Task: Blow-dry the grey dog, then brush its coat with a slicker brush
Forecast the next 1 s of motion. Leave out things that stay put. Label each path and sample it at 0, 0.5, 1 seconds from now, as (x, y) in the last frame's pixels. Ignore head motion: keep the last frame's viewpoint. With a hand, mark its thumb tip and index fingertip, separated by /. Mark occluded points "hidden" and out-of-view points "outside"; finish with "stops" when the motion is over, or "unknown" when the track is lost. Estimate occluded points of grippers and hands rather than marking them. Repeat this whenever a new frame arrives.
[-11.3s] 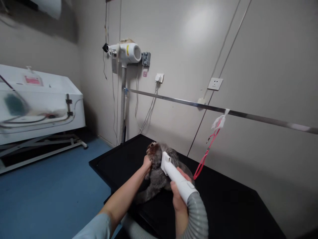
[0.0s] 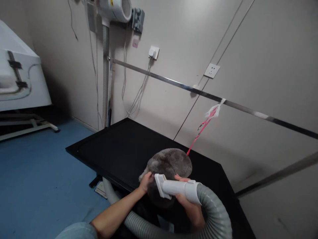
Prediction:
white dryer nozzle with grey hose: (178, 189) (185, 188) hidden
left hand: (157, 175)/(155, 179) (155, 181)/(153, 181) (159, 193)/(164, 179)

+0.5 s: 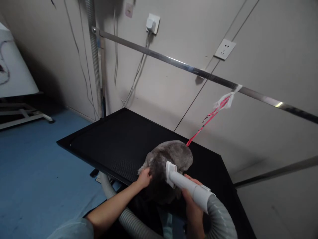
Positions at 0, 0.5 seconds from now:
left hand: (154, 175)/(153, 175) (159, 186)/(165, 172)

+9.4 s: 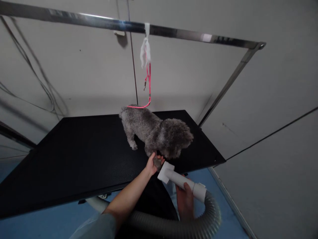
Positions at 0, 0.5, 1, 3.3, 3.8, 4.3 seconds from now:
white dryer nozzle with grey hose: (182, 181) (176, 176) (169, 170) (147, 151) (133, 156) (139, 173)
small grey dog: (154, 132) (153, 133) (150, 140) (130, 122) (130, 124) (130, 126)
left hand: (155, 153)/(157, 157) (153, 156)/(152, 163) (142, 177)/(141, 182) (129, 154)/(125, 148) unknown

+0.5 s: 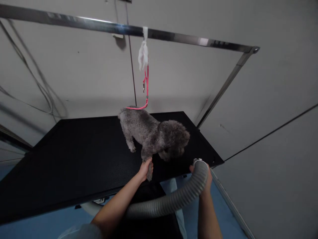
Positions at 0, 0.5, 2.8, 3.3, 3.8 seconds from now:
white dryer nozzle with grey hose: (175, 178) (168, 171) (145, 153) (131, 158) (137, 175)
small grey dog: (152, 134) (148, 141) (128, 123) (128, 125) (128, 128)
left hand: (151, 158)/(150, 164) (141, 179)/(140, 184) (127, 156)/(123, 150) unknown

